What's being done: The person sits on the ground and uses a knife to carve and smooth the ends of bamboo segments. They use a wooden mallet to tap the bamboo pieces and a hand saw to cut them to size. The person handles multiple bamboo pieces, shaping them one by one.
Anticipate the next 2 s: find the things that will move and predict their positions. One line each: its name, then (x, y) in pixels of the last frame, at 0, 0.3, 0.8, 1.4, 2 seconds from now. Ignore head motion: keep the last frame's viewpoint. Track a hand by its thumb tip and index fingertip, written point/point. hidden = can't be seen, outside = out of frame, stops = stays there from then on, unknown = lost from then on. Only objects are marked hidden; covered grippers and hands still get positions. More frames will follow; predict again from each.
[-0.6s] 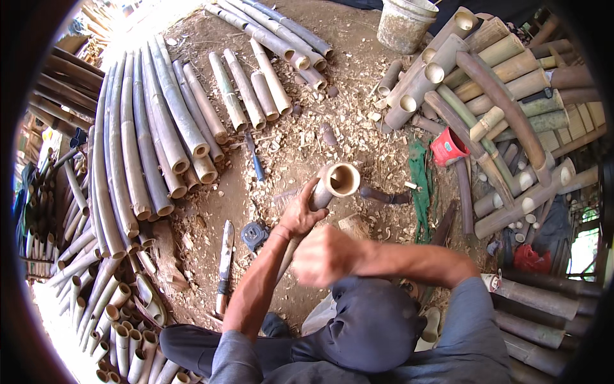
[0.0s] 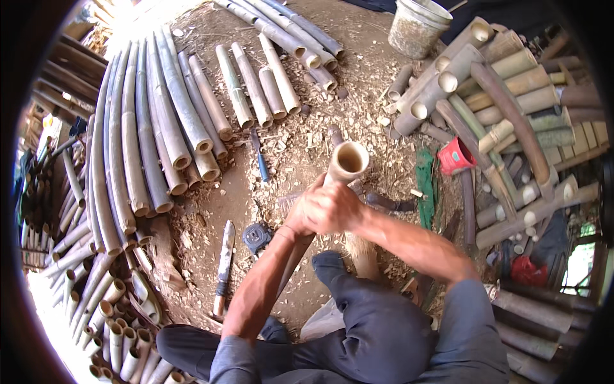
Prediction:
bamboo pole with short crosspiece: (324, 190) (315, 208) (311, 212) (308, 216) (317, 217)
left hand: (326, 193)/(326, 173) (334, 208)/(325, 175) (329, 212)/(320, 180) (324, 219)/(316, 188) (329, 209)/(304, 190)
right hand: (306, 213)/(318, 214) (322, 285)/(330, 282) (311, 288)/(322, 284) (327, 288)/(332, 287) (291, 299)/(296, 294)

